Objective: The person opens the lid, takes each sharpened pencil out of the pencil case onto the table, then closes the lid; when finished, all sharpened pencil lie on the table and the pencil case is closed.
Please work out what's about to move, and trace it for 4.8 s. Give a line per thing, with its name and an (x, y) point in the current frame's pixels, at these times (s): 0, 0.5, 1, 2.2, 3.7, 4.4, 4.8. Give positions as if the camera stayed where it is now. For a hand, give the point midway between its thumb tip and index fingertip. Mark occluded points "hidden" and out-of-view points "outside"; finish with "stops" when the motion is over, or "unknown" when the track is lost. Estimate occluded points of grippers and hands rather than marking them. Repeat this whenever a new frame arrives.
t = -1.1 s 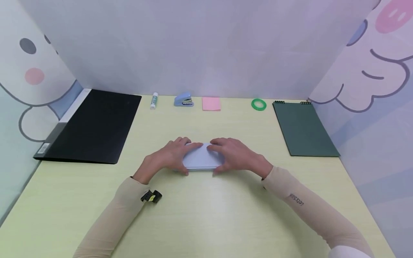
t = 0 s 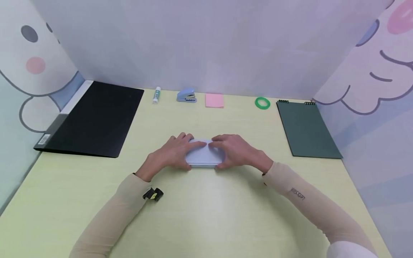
light blue pencil case: (203, 153) (204, 153) (203, 153) (202, 150) (203, 141) stops
left hand: (197, 157) (198, 157) (197, 157) (187, 136) (184, 138) (183, 151) (183, 152)
right hand: (212, 158) (213, 157) (212, 157) (219, 140) (223, 115) (224, 114) (228, 108)

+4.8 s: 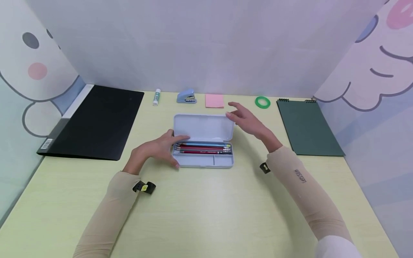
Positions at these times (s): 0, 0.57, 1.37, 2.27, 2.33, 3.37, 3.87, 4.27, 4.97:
red pencil: hidden hidden hidden hidden hidden (218, 146) (235, 122) (249, 114) (255, 125)
right hand: (227, 108) (211, 130) (204, 148) (201, 150) (201, 150) (220, 148) (238, 124) (252, 117) (258, 127)

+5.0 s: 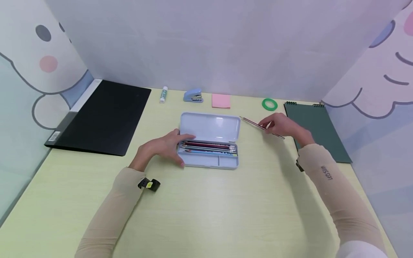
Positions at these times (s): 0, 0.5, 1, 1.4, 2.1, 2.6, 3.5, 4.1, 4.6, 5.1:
right hand: (264, 129) (267, 129) (268, 126) (268, 122) (268, 116) (250, 102) (211, 148) stops

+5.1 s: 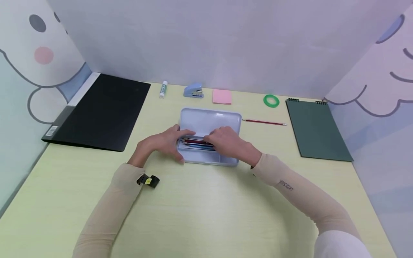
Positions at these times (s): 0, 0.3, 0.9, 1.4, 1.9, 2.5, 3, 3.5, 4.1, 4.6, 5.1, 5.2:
red pencil: hidden hidden hidden hidden (210, 144) (211, 145) (215, 144) (227, 142) (247, 137) (264, 124) stops
right hand: (209, 144) (208, 145) (206, 145) (205, 146) (206, 144) (210, 145) (212, 144) (225, 143) (246, 137) (264, 124) (266, 127) (266, 128)

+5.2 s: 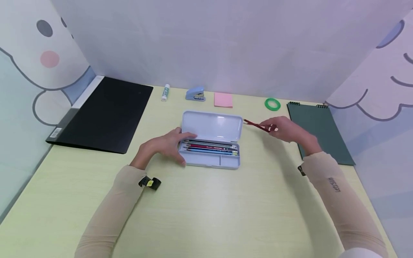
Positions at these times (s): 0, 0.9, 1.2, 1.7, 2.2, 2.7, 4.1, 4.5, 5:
right hand: (267, 131) (269, 129) (270, 128) (271, 126) (273, 125) (270, 119) (213, 147) (212, 148) (210, 145)

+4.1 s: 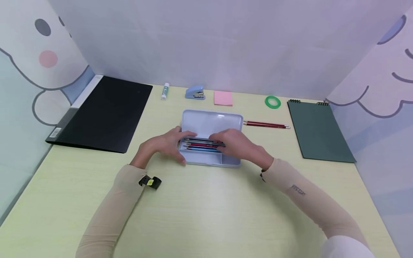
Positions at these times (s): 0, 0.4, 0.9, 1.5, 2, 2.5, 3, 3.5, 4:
black and silver striped pencil: hidden hidden hidden hidden (212, 145) (212, 145) (212, 145) (217, 146) (229, 142)
right hand: (213, 146) (212, 146) (210, 144) (207, 144) (207, 145) (209, 146) (209, 145) (213, 145) (227, 143)

